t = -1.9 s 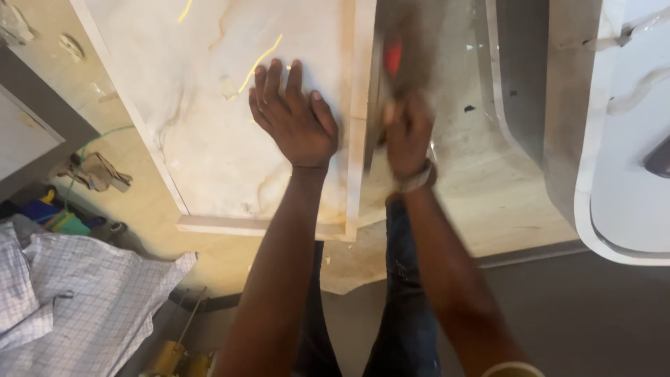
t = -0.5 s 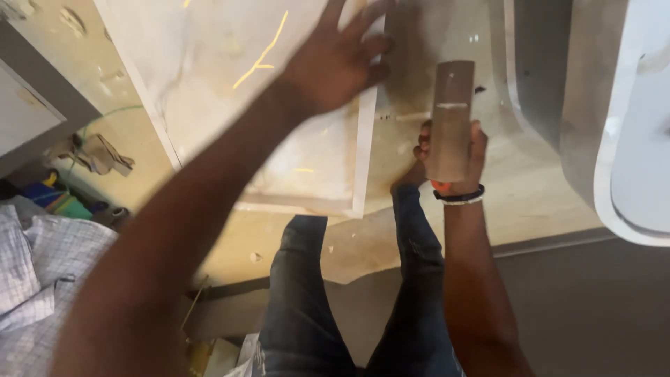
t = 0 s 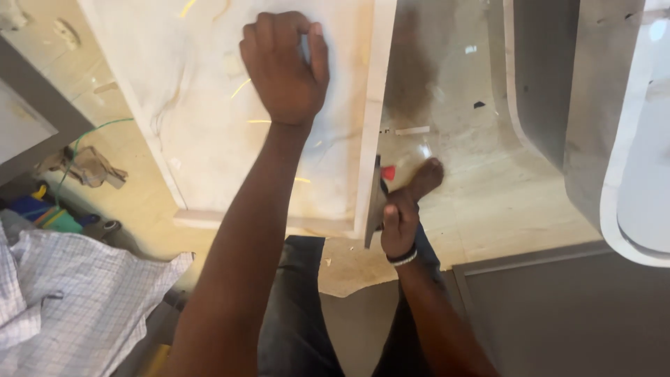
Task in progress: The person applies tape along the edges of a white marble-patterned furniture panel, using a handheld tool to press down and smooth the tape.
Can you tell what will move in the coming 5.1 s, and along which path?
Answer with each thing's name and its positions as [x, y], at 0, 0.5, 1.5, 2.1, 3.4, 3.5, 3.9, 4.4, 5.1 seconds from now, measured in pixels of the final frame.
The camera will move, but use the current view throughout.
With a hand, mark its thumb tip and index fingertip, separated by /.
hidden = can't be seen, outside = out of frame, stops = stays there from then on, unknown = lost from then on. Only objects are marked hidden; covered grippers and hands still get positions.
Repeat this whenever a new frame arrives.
hand plane with red knob: [379, 201] [379, 197] [389, 223] [422, 166] [393, 217] [427, 118] [390, 232] [382, 213] [394, 197]
white marble-patterned furniture panel: [246, 94] [242, 91] [248, 131] [256, 144] [243, 126] [251, 136] [249, 129] [236, 116] [236, 121]
left hand: [317, 20]/[306, 21] [311, 34]/[304, 34] [326, 87]/[313, 95] [351, 218]/[337, 211] [345, 221]/[331, 215] [350, 226]/[337, 221] [350, 226]/[334, 220] [341, 225]/[327, 218] [340, 227]/[325, 220]
right hand: [392, 197]/[387, 192] [394, 181]/[398, 166] [404, 229]/[402, 229] [422, 180]/[419, 178] [404, 229]/[406, 214] [425, 149]/[437, 125] [405, 230]/[406, 210] [389, 224]/[396, 225] [400, 201]/[405, 180]

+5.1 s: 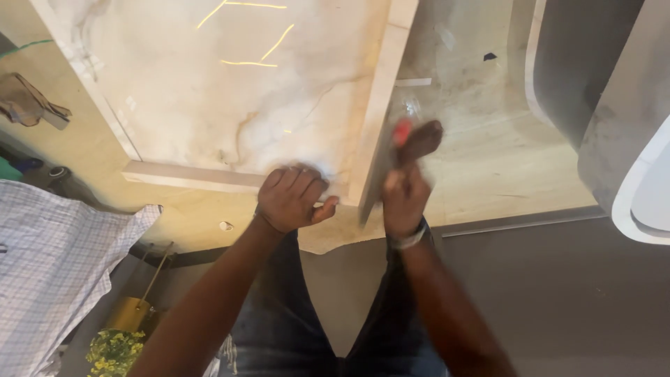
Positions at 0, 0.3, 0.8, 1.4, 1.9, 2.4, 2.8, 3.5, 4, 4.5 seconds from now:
hand plane with red knob: [385, 168] [456, 11] [403, 154] [410, 113] [460, 162] [488, 235] [498, 223] [467, 55] outside outside
white marble-patterned furniture panel: [236, 68] [245, 72] [261, 43] [248, 12] [253, 24] [248, 48] [228, 41] outside outside outside
left hand: [334, 190]/[319, 183] [367, 171]/[347, 137] [369, 10]/[364, 1] outside outside [410, 86]/[398, 52] [386, 123]/[372, 96] outside outside outside
right hand: [392, 171]/[397, 152] outside [417, 161]/[414, 165] [422, 109]/[424, 118] [494, 155]/[461, 143] [505, 238]/[479, 221] [517, 232]/[486, 210] [483, 63]/[464, 60] outside outside

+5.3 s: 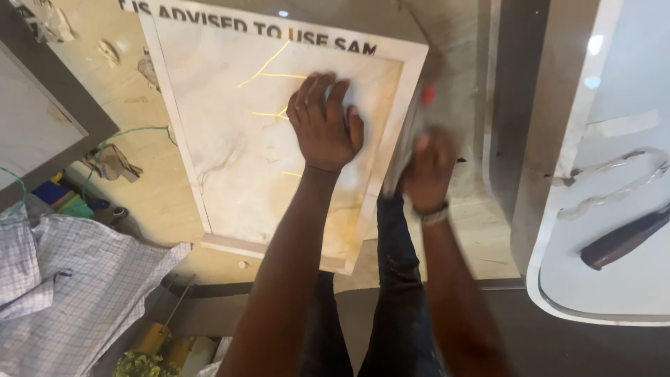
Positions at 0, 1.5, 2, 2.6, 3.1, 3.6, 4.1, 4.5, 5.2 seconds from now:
hand plane with red knob: [410, 136] [437, 178] [464, 174] [491, 184] [457, 201] [449, 206] [483, 190] [496, 156] [587, 131]
white marble-patterned furniture panel: [277, 136] [274, 145] [293, 129] [325, 103] [325, 103] [309, 88] [292, 108] [280, 137] [271, 156]
left hand: [350, 104]/[342, 78] [280, 67]/[280, 61] unknown
right hand: [422, 139]/[418, 141] [438, 202]/[429, 203] [454, 197]/[446, 198] [458, 211]/[450, 211] [426, 234]/[413, 235] [436, 232]/[422, 233] [440, 207]/[425, 199] [396, 185]/[389, 173] [467, 178]/[456, 157]

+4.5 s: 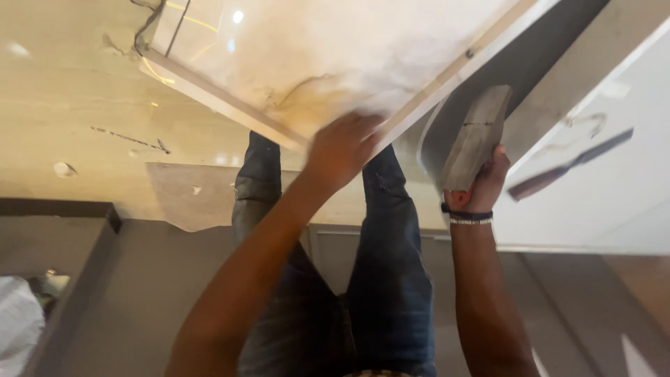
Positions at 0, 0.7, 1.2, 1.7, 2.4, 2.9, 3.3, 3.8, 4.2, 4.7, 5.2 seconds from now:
hand plane with red knob: [476, 139] [538, 140] [577, 145] [578, 150] [485, 181] stops
white marble-patterned furniture panel: [325, 37] [282, 55] [304, 55] [343, 25] [311, 66] [344, 55] [344, 54] [291, 116] [311, 124] [314, 128] [329, 93]
left hand: [373, 137]/[377, 120] [402, 87]/[409, 79] [428, 87]/[421, 83] [438, 78]/[436, 75] [332, 88]/[327, 75] [327, 173]/[314, 152] [312, 176]/[302, 157] [326, 160]/[328, 147] [326, 164]/[329, 161] [324, 168]/[329, 161] [300, 170]/[295, 162]
right hand: [503, 148]/[480, 133] [562, 158]/[528, 136] [580, 151]/[580, 152] [582, 155]/[599, 155] [424, 85]/[427, 80] [404, 74]/[417, 72] [408, 61]/[421, 62] [364, 114]/[363, 120] [364, 145]/[374, 145] [356, 149]/[357, 147] [329, 156]/[338, 147]

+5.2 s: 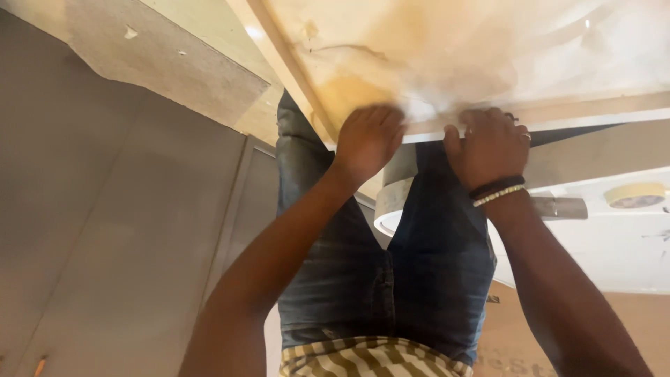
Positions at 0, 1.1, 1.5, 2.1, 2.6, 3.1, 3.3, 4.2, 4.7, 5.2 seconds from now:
white marble-patterned furniture panel: [461, 42] outside outside outside outside outside outside outside outside outside
left hand: [406, 132]/[403, 119] outside outside outside outside outside outside outside outside outside
right hand: [451, 131]/[465, 124] outside outside outside outside outside outside outside outside outside

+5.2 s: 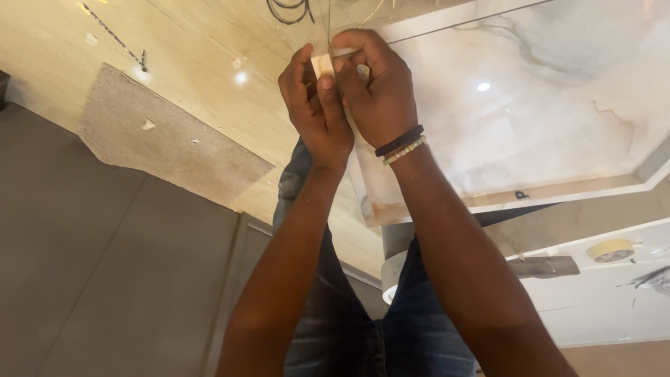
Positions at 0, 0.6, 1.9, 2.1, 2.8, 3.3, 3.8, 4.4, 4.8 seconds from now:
white marble-patterned furniture panel: [502, 110] [531, 113] [535, 123] [536, 128] [539, 136] [549, 127] [542, 121] [540, 132] [544, 127]
left hand: [325, 78]/[309, 48] [333, 76]/[318, 45] [345, 96]/[325, 63] [345, 98]/[327, 66] [349, 99]/[333, 65] [357, 92]/[341, 60] [353, 88]/[339, 55] [350, 92]/[333, 58] [350, 93]/[333, 59]
right hand: [342, 63]/[341, 46] [350, 61]/[348, 57] [378, 77]/[375, 65] [365, 76]/[362, 71] [423, 62]/[421, 60] [375, 74]/[374, 75] [386, 74]/[393, 65] [369, 72]/[371, 73] [371, 86]/[370, 61]

